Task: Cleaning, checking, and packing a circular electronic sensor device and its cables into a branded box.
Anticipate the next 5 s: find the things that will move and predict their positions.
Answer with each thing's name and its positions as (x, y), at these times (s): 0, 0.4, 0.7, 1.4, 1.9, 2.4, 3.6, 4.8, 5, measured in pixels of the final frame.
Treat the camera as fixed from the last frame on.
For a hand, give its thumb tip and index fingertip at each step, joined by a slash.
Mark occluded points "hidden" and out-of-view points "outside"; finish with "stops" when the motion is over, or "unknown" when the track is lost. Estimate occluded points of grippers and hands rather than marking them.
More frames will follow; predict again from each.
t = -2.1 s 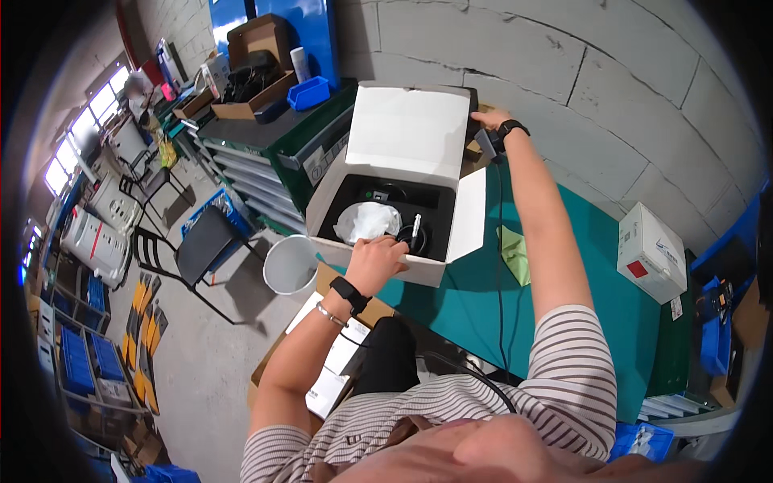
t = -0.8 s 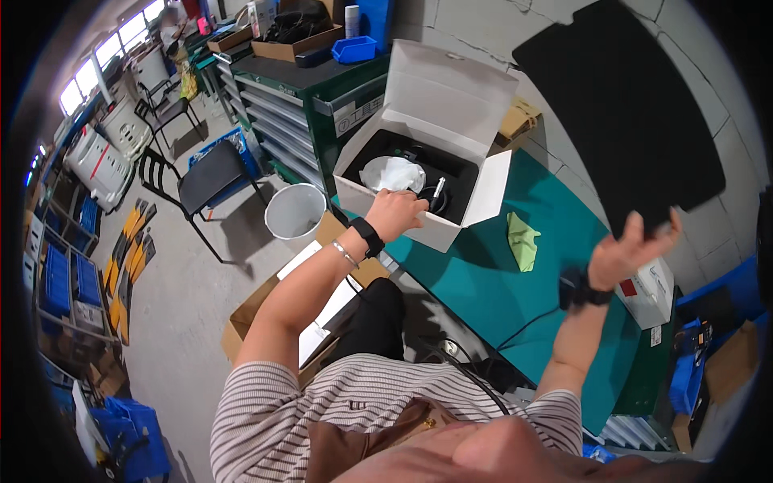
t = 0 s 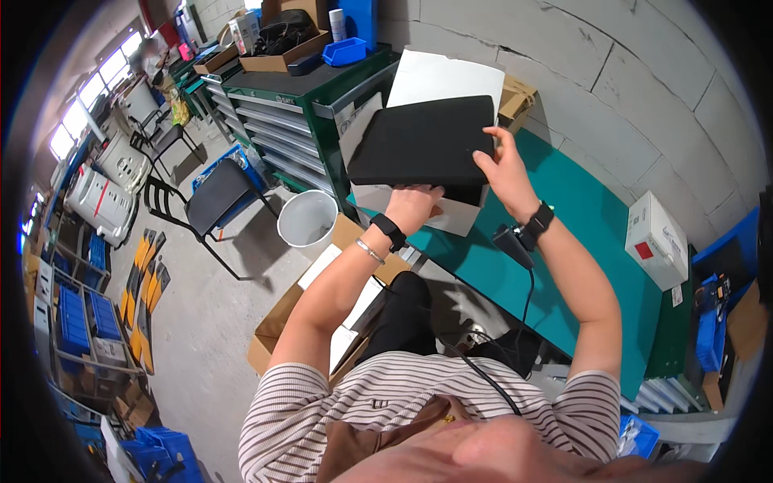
white LiDAR box with blue logo: (420, 163) (425, 164) (427, 161) (431, 163) (432, 164) (491, 208) (496, 210) (496, 225) (496, 226)
black foam sheet: (423, 142) (418, 157) (422, 156) (427, 156) (437, 161) (508, 217) stops
left hand: (436, 216)/(437, 198) (440, 211)/(437, 197) (437, 212)/(428, 208) (350, 175)/(339, 152) (359, 154)/(355, 158) (413, 201)/(410, 186) (465, 247)/(459, 201) (453, 255)/(456, 246) (437, 224)/(431, 204)
right hand: (474, 153)/(483, 133) (474, 180)/(481, 165) (436, 197)/(442, 164) (433, 210)/(440, 165) (442, 213)/(445, 169) (549, 262)/(579, 233) (535, 210)/(560, 168) (544, 259)/(566, 236) (554, 263)/(584, 232)

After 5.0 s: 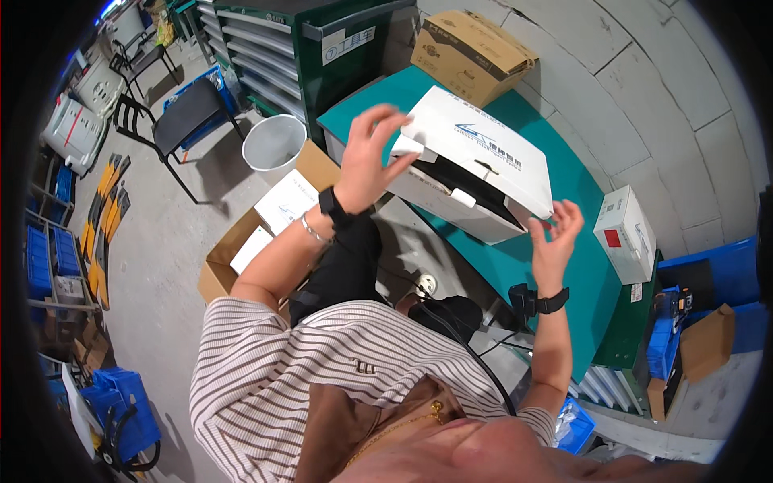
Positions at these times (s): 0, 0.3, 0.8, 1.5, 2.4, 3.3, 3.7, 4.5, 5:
left hand: (411, 153)/(409, 130) (422, 173)/(436, 145) (423, 167)/(434, 145) (447, 218)/(454, 208) (445, 204)/(459, 185) (447, 201)/(458, 184) (447, 203)/(457, 186) (431, 197)/(448, 171) (438, 192)/(445, 174)
right hand: (527, 220)/(562, 198) (509, 220)/(526, 189) (507, 215)/(518, 188) (512, 215)/(516, 190) (515, 219)/(514, 192) (512, 238)/(519, 226) (509, 238)/(520, 225) (495, 230)/(508, 205) (480, 216)/(491, 199)

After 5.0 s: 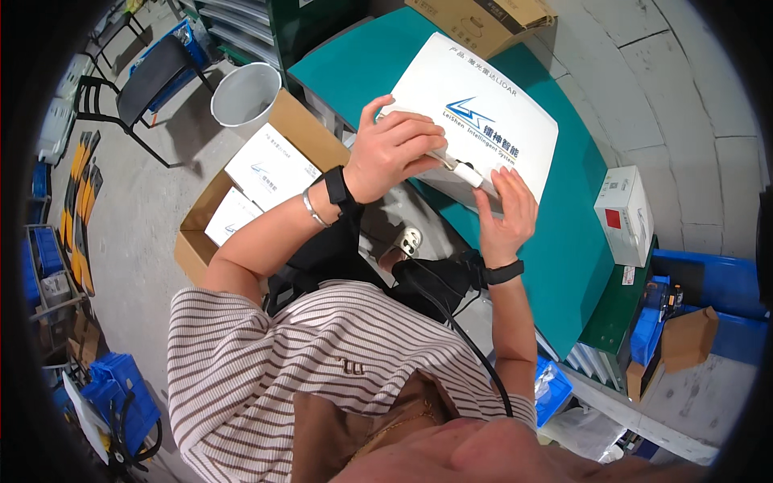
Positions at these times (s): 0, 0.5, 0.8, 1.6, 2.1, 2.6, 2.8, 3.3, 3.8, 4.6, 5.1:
left hand: (433, 162)/(443, 143) (445, 171)/(459, 158) (453, 176)/(460, 169) (456, 179)/(459, 172) (457, 175)/(456, 169) (462, 181)/(461, 175) (462, 178)/(461, 172) (456, 171)/(457, 165) (441, 177)/(448, 162) (455, 165)/(461, 149) (444, 165)/(450, 151)
right hand: (480, 191)/(495, 175) (476, 188)/(491, 173) (472, 188)/(485, 174) (473, 187)/(481, 180) (475, 184)/(485, 181) (477, 184)/(483, 185) (477, 179)/(485, 183) (478, 183)/(482, 183) (476, 179)/(485, 178) (481, 188)/(502, 165) (481, 177)/(494, 166)

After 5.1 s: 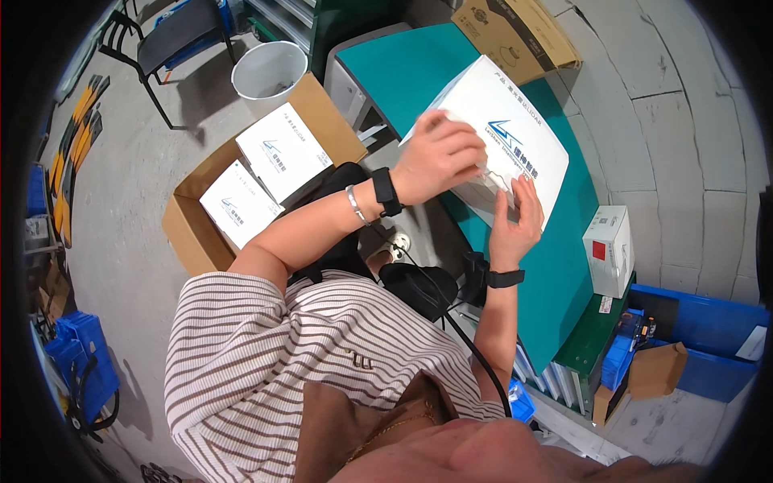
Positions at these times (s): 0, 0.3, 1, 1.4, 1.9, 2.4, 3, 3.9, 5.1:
white LiDAR box with blue logo: (493, 142) (491, 141) (489, 143) (494, 145) (496, 149) (503, 199) (621, 274) (638, 255) (640, 247)
left hand: (473, 175)/(482, 163) (456, 159)/(462, 104) (459, 155)/(462, 122) (461, 145)/(466, 100) (423, 117)/(427, 109) (390, 144)/(396, 129) (604, 228)/(598, 203) (622, 241)/(625, 213) (604, 275)/(600, 268)
right hand: (500, 192)/(513, 184) (498, 188)/(516, 173) (495, 192)/(517, 167) (556, 218)/(539, 206) (535, 211)/(516, 193) (523, 253)/(522, 225) (615, 318)/(609, 297) (540, 310)/(551, 307) (532, 305)/(542, 303)

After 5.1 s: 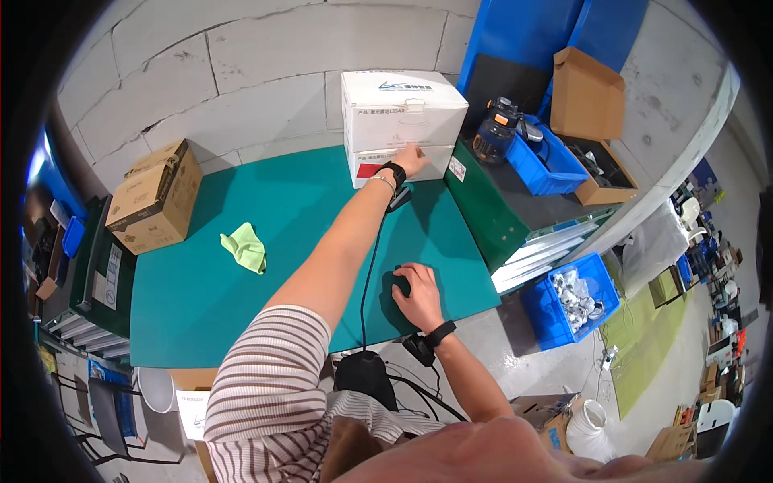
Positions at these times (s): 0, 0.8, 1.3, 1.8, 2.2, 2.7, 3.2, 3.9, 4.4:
light green cleaning cloth: (245, 248) (245, 248) (173, 247) (160, 275) stops
white LiDAR box with blue logo and corner label: (193, 413) (193, 413) (193, 413) (193, 413) (216, 407) (218, 410) (220, 407) (211, 408) (203, 412)
left hand: (427, 159)/(420, 160) (305, 234)/(302, 218) (180, 249)/(173, 249) (204, 422)/(201, 429) (239, 427)/(241, 424) (241, 430)/(246, 427) (238, 425)/(251, 423) (232, 420)/(239, 422) (223, 425)/(235, 423)
right hand: (398, 288)/(401, 274) (405, 279)/(405, 269) (408, 274)/(407, 261) (401, 266)/(400, 252) (288, 318)/(278, 309) (294, 309)/(287, 303) (292, 303)/(285, 296) (299, 296)/(293, 289) (236, 389)/(223, 382)

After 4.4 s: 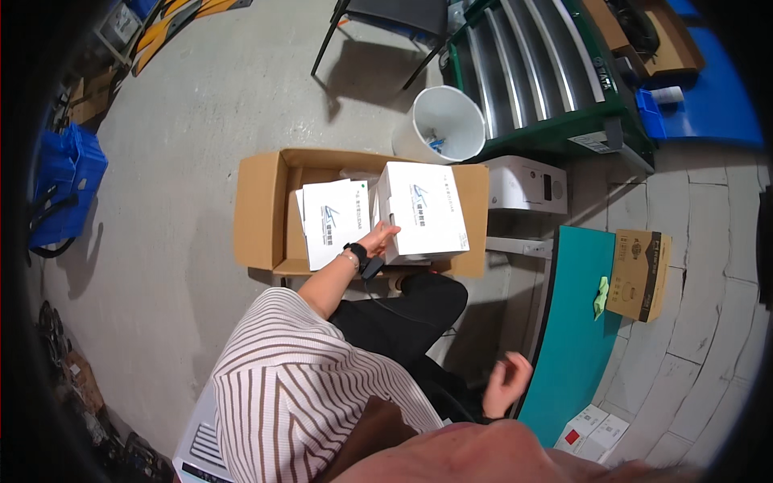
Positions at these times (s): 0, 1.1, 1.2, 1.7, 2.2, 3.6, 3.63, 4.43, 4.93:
white LiDAR box with blue logo and corner label: (423, 210) (403, 220) (428, 222) (568, 328) (570, 350) (581, 373) stops
left hand: (400, 229)/(387, 226) (345, 248)/(355, 238) (359, 254)/(370, 236) (508, 332)/(511, 326) (543, 396)/(530, 351) (547, 364)/(561, 353) (549, 364)/(562, 352) (568, 361)/(566, 351) (557, 372)/(561, 359)
right hand: (500, 365)/(510, 354) (431, 265)/(440, 264) (455, 283)/(467, 276) (569, 385)/(569, 375) (580, 393)/(572, 375) (540, 387)/(561, 387) (539, 389)/(561, 388) (534, 398)/(560, 392) (547, 395)/(566, 385)

